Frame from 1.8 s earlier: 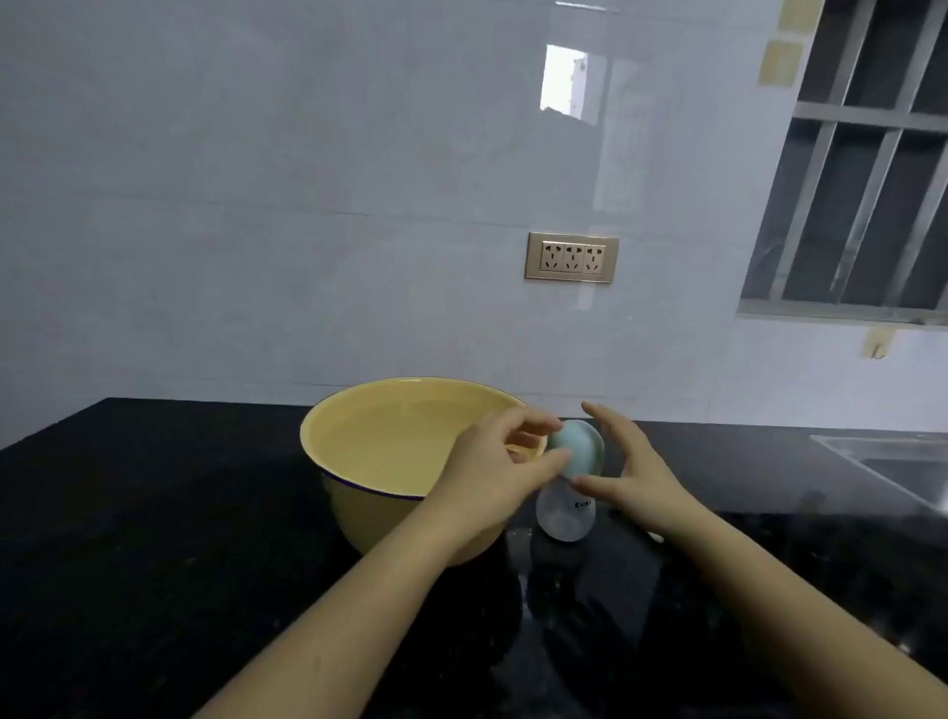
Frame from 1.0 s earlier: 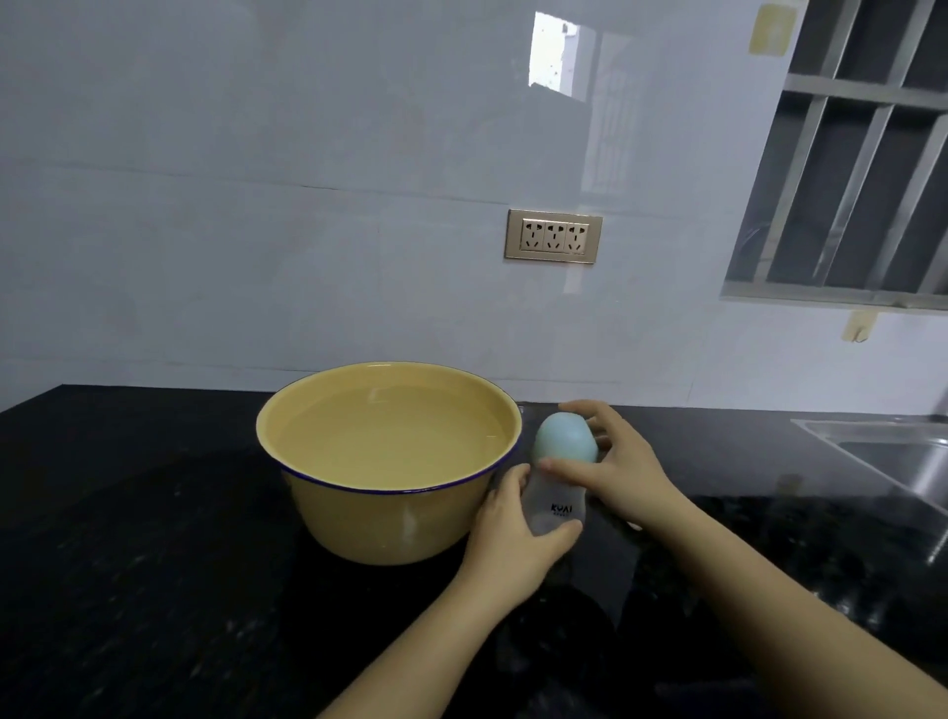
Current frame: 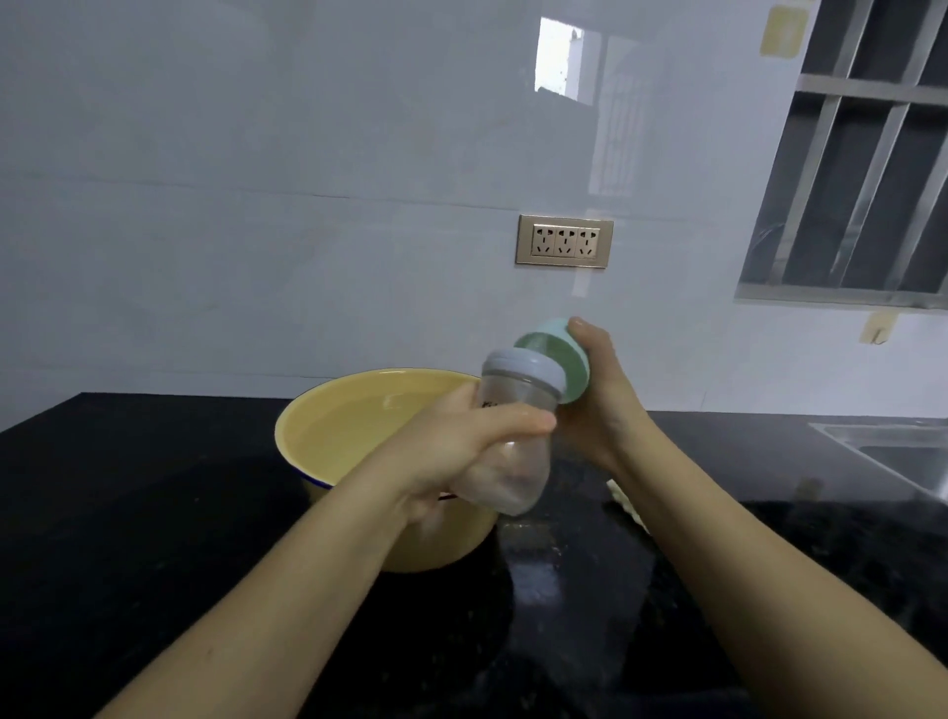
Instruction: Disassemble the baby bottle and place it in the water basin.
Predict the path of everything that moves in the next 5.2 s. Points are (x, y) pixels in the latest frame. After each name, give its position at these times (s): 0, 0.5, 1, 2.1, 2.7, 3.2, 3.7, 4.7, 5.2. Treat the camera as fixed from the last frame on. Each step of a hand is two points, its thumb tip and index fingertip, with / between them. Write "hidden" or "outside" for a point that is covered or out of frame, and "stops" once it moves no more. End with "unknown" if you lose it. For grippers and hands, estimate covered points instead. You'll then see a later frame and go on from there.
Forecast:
clear baby bottle body: (508, 445) (371, 403) (378, 402) (389, 421) (389, 425) (388, 427) (387, 428) (378, 414) (373, 408)
light blue bottle cap: (554, 357) (455, 399) (407, 469) stops
white screw collar ring: (524, 369) (384, 343) (400, 361) (422, 405) (424, 412) (424, 409) (453, 391) (439, 454) (439, 454)
clear silicone nipple: hidden (395, 322) (416, 347) hidden hidden (448, 403) (432, 414) (420, 391) (465, 394)
left hand: (557, 424)/(546, 420) (422, 384)/(397, 360) (418, 406)/(395, 369) (415, 451)/(413, 408) (413, 458)/(408, 418) (414, 460)/(410, 424) (410, 459)/(403, 424) (411, 436)/(406, 381) (413, 418)/(399, 385)
right hand: (551, 318)/(521, 348) (453, 387)/(480, 386) (444, 406)/(440, 419) (407, 374)/(418, 375) (408, 400)/(417, 384) (422, 423)/(414, 360) (436, 389)/(433, 359) (424, 368)/(426, 381) (477, 375)/(481, 391)

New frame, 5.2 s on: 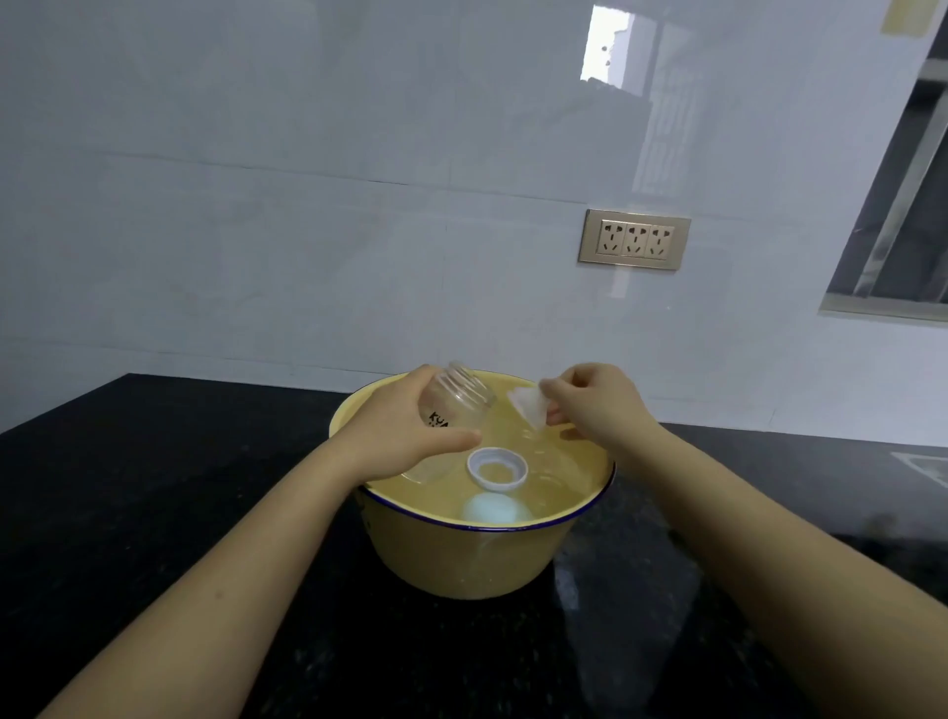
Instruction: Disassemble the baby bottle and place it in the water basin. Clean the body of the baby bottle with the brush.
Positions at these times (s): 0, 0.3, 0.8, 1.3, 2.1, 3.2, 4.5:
clear baby bottle body: (443, 420) (444, 435) (451, 457) (453, 474) (449, 429) (411, 426) (439, 448)
clear silicone nipple: (527, 403) (518, 470) (518, 470) hidden hidden hidden hidden
pink-handled sponge bottle brush: (755, 544) (755, 544) (755, 544) (689, 514) (672, 435) (628, 442) (623, 399)
left hand: (481, 430)/(465, 392) (487, 447)/(481, 415) (463, 491)/(452, 464) (455, 498)/(458, 460) (482, 431)/(491, 395) (450, 460)/(440, 424) (441, 467)/(423, 449)
right hand: (547, 384)/(550, 402) (509, 456)/(526, 463) (640, 440)/(642, 430) (675, 506)/(666, 472) (524, 430)/(504, 367) (567, 443)/(532, 438) (572, 394)/(539, 380)

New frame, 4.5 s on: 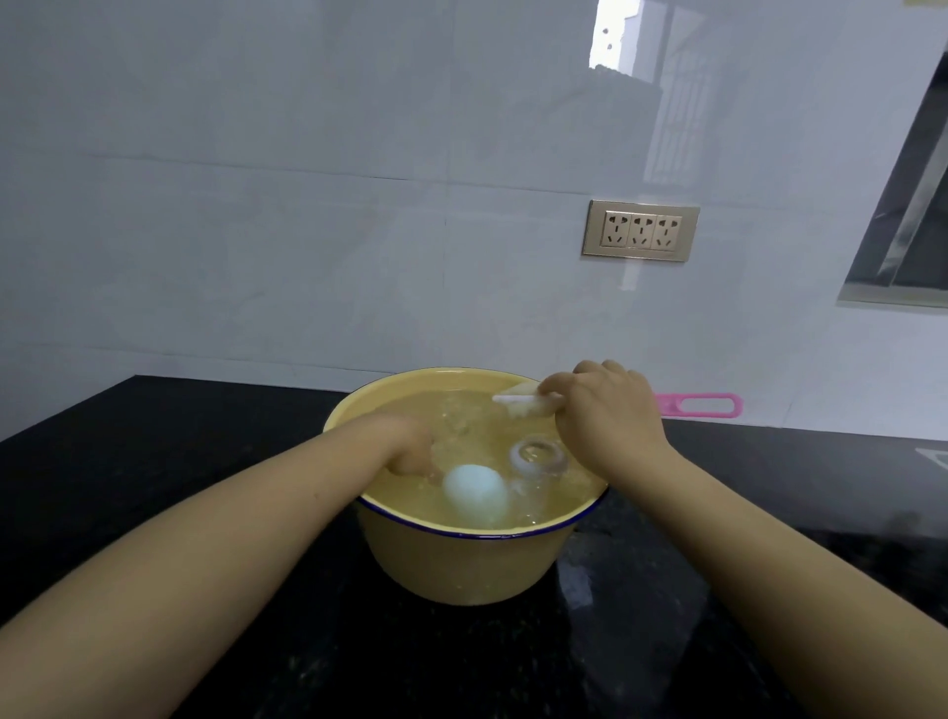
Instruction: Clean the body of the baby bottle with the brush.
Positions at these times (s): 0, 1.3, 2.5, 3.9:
clear baby bottle body: (438, 449) (442, 409) (439, 426) (435, 455)
pink-handled sponge bottle brush: (615, 403) (534, 387) (489, 429) (475, 461)
left hand: (440, 468)/(422, 450) (463, 441)/(462, 394) (443, 454)/(443, 415) (437, 481)/(443, 443)
right hand: (573, 393)/(539, 379) (479, 397)/(452, 374) (481, 423)/(497, 411) (466, 451)/(523, 458)

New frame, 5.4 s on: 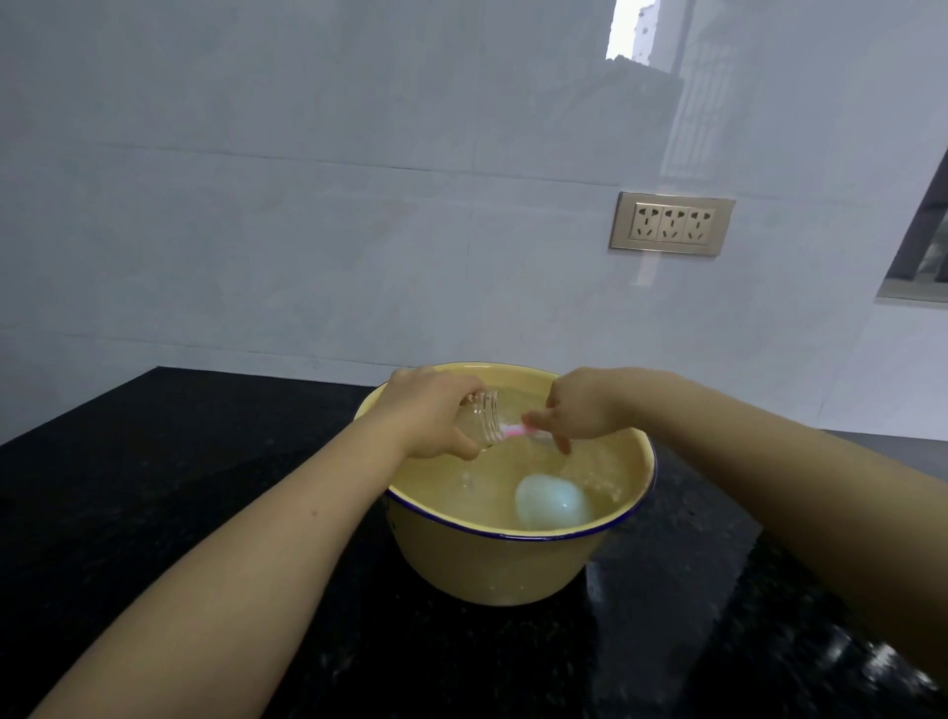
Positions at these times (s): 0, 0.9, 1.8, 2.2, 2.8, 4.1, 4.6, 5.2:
clear baby bottle body: (467, 420) (474, 408) (462, 409) (459, 426) (457, 431) (460, 430) (456, 432) (493, 407)
pink-handled sponge bottle brush: (526, 430) (544, 405) (576, 358) (576, 377) (516, 382) (563, 399) (578, 399) (566, 398)
left hand: (480, 442)/(485, 399) (492, 437)/(492, 389) (499, 389)/(485, 396) (511, 395)/(488, 419) (501, 395)/(495, 414) (501, 384)/(496, 427) (512, 427)/(470, 426) (425, 408)/(472, 379)
right hand: (518, 411)/(562, 452) (538, 399)/(577, 424) (582, 348)/(604, 376) (577, 381)/(628, 389) (536, 400)/(497, 341) (576, 406)/(550, 362) (574, 398)/(561, 376) (551, 381)/(539, 391)

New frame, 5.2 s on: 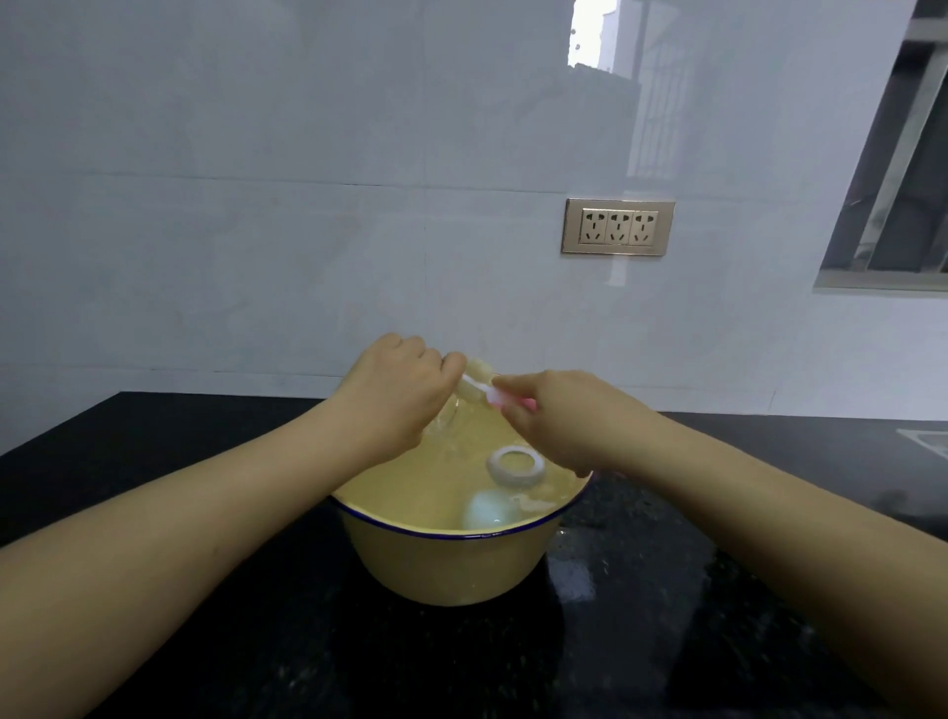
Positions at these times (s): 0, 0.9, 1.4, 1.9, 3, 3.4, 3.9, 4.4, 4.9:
clear baby bottle body: (443, 414) (447, 407) (427, 415) (451, 370) (452, 403) (437, 398) (443, 402) (431, 404) (435, 419)
pink-handled sponge bottle brush: (508, 400) (509, 397) (521, 388) (557, 395) (544, 401) (556, 408) (510, 381) (484, 406) (502, 385)
left hand: (377, 418)/(420, 387) (467, 432)/(429, 385) (471, 373)/(443, 409) (454, 327)/(471, 364) (476, 359)/(497, 407) (459, 355)/(453, 388) (428, 347)/(460, 377) (404, 349)/(448, 378) (408, 381)/(450, 400)
right hand: (490, 386)/(485, 395) (518, 407)/(495, 368) (580, 466)/(534, 381) (555, 388)/(518, 379) (541, 388)/(558, 419) (556, 395)/(525, 406) (505, 387)/(476, 345) (489, 399)/(435, 346) (512, 386)/(461, 345)

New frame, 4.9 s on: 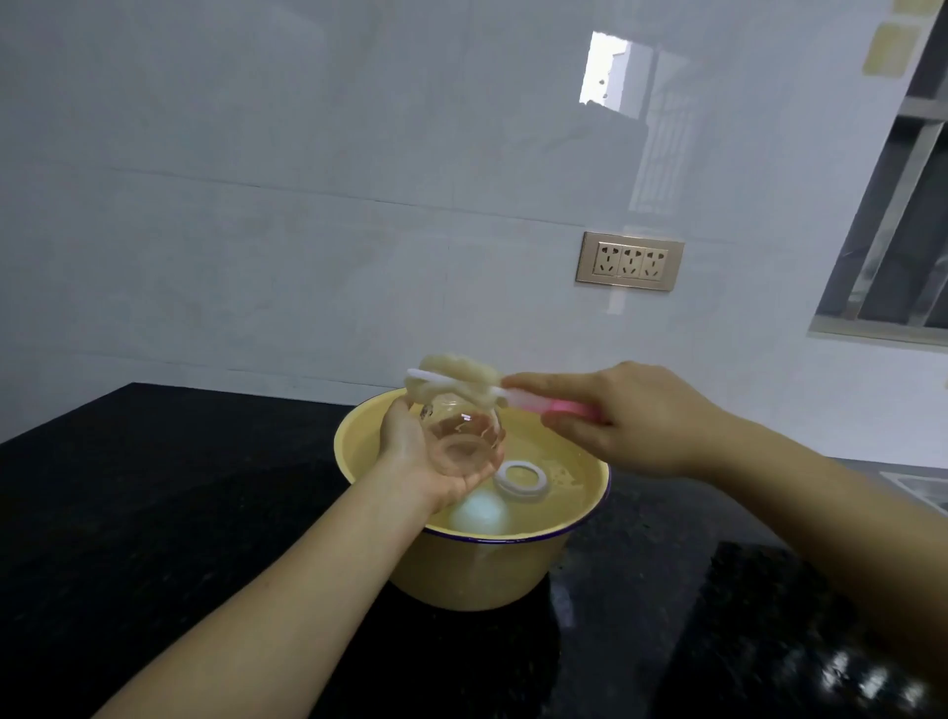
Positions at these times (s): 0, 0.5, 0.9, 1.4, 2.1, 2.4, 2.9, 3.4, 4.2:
clear baby bottle body: (461, 430) (457, 413) (463, 405) (458, 409) (471, 416) (461, 411) (459, 417) (477, 409) (448, 415)
pink-handled sponge bottle brush: (533, 402) (526, 407) (520, 382) (545, 402) (522, 382) (536, 402) (540, 399) (532, 373) (527, 398)
left hand: (436, 392)/(477, 413) (429, 352)/(471, 392) (404, 348)/(487, 383) (422, 361)/(469, 372) (466, 349)/(493, 387) (461, 353)/(476, 377) (452, 364)/(472, 388) (467, 349)/(504, 386) (413, 350)/(457, 389)
right hand: (542, 404)/(497, 362) (524, 422)/(497, 371) (515, 388)/(489, 348) (563, 417)/(525, 366) (523, 387)/(494, 342) (537, 421)/(512, 371) (549, 415)/(520, 364) (534, 382)/(512, 336) (529, 403)/(498, 359)

